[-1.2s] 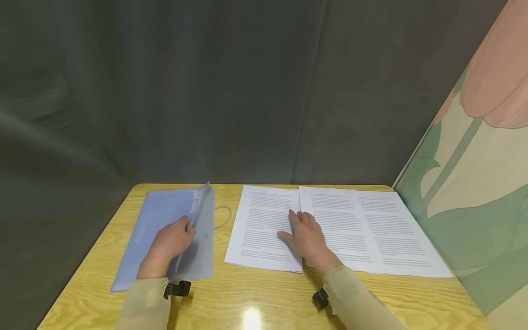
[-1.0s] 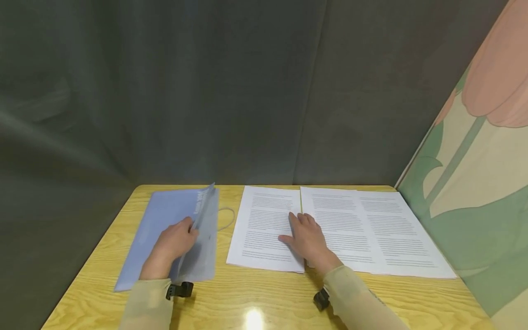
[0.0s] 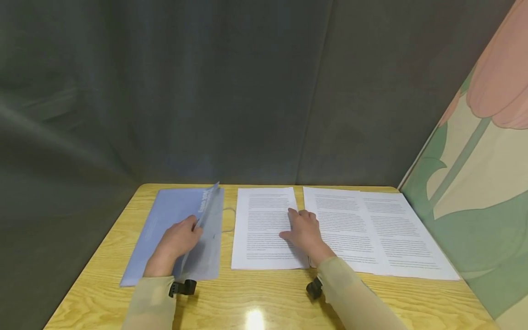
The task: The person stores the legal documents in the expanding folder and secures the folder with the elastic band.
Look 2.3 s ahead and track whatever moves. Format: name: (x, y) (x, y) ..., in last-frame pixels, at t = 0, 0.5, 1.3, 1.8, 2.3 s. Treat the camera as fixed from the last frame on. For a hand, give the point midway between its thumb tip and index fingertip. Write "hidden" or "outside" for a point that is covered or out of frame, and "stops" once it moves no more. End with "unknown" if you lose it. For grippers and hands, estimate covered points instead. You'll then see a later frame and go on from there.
blue expanding folder: (177, 234) (180, 233) (197, 229) (201, 228) (208, 229)
stack of printed documents: (269, 226) (268, 227) (277, 221) (286, 213) (280, 213)
left hand: (202, 230) (203, 229) (203, 221) (207, 219) (214, 219)
right hand: (292, 222) (291, 220) (305, 208) (315, 202) (310, 201)

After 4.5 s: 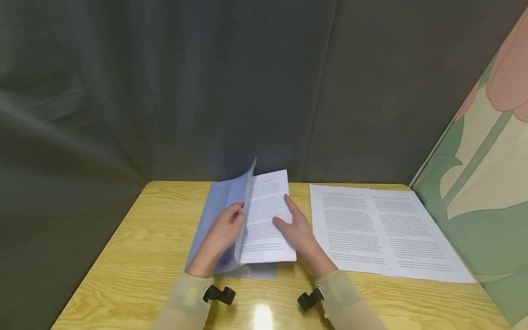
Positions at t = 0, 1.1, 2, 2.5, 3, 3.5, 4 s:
blue expanding folder: (234, 227) (237, 227) (242, 228) stops
stack of printed documents: (258, 218) (256, 216) (255, 216) (256, 213) (254, 212) stops
right hand: (287, 205) (287, 202) (275, 202) (274, 200) (283, 196) (301, 195) (326, 199)

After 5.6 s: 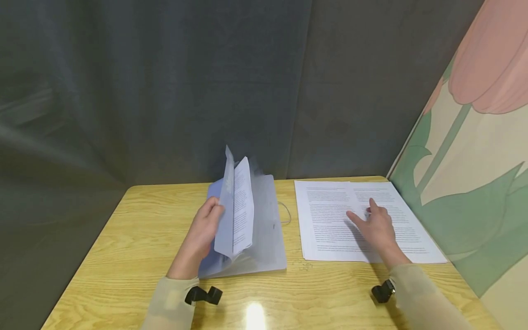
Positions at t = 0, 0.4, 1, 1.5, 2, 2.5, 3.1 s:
right hand: (367, 206) (373, 210) (368, 217) (367, 218) (365, 219) (365, 219) (363, 213)

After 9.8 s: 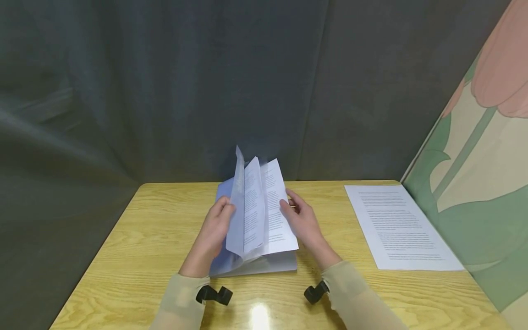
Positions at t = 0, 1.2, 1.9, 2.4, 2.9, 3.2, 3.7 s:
right hand: (291, 195) (284, 201) (280, 203) (279, 203) (290, 198) (304, 196) (332, 195)

